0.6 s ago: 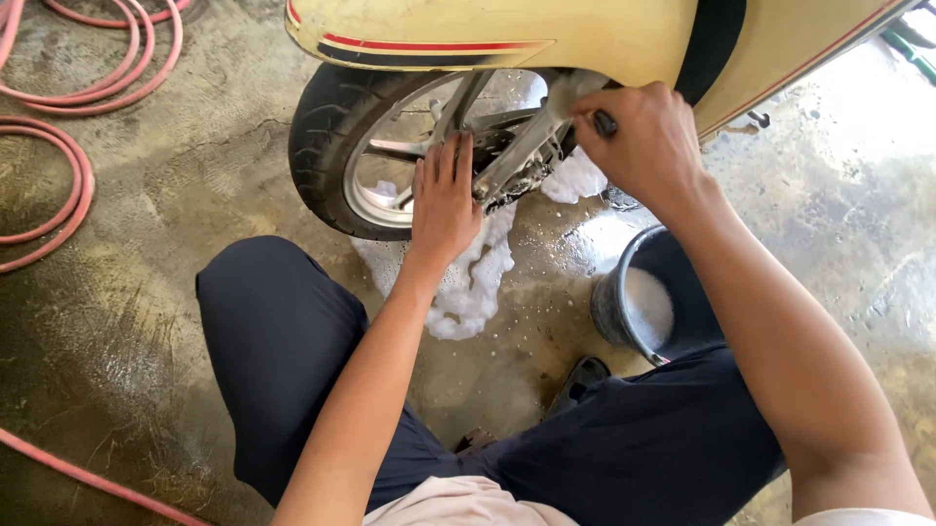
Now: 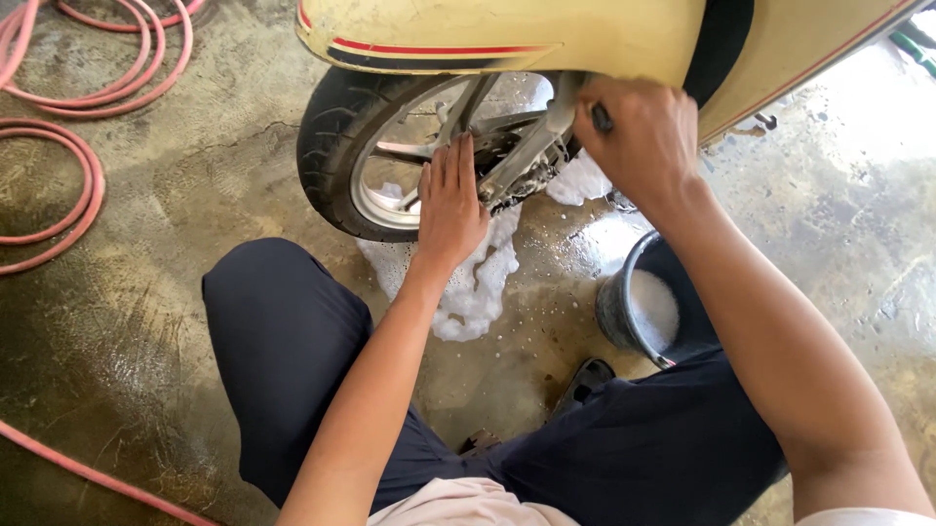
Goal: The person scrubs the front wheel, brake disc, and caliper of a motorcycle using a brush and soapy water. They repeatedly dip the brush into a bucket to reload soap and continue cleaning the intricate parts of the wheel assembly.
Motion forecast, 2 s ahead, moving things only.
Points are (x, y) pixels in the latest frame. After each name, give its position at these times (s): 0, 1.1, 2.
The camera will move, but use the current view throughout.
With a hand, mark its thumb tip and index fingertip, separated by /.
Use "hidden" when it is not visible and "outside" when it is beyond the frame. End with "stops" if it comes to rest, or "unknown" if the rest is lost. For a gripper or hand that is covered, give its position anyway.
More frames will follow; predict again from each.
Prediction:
black-handled scrub brush: (591, 110) (569, 126) (570, 120)
right hand: (587, 96)/(590, 104) (562, 129)/(564, 120) (564, 119)/(574, 114)

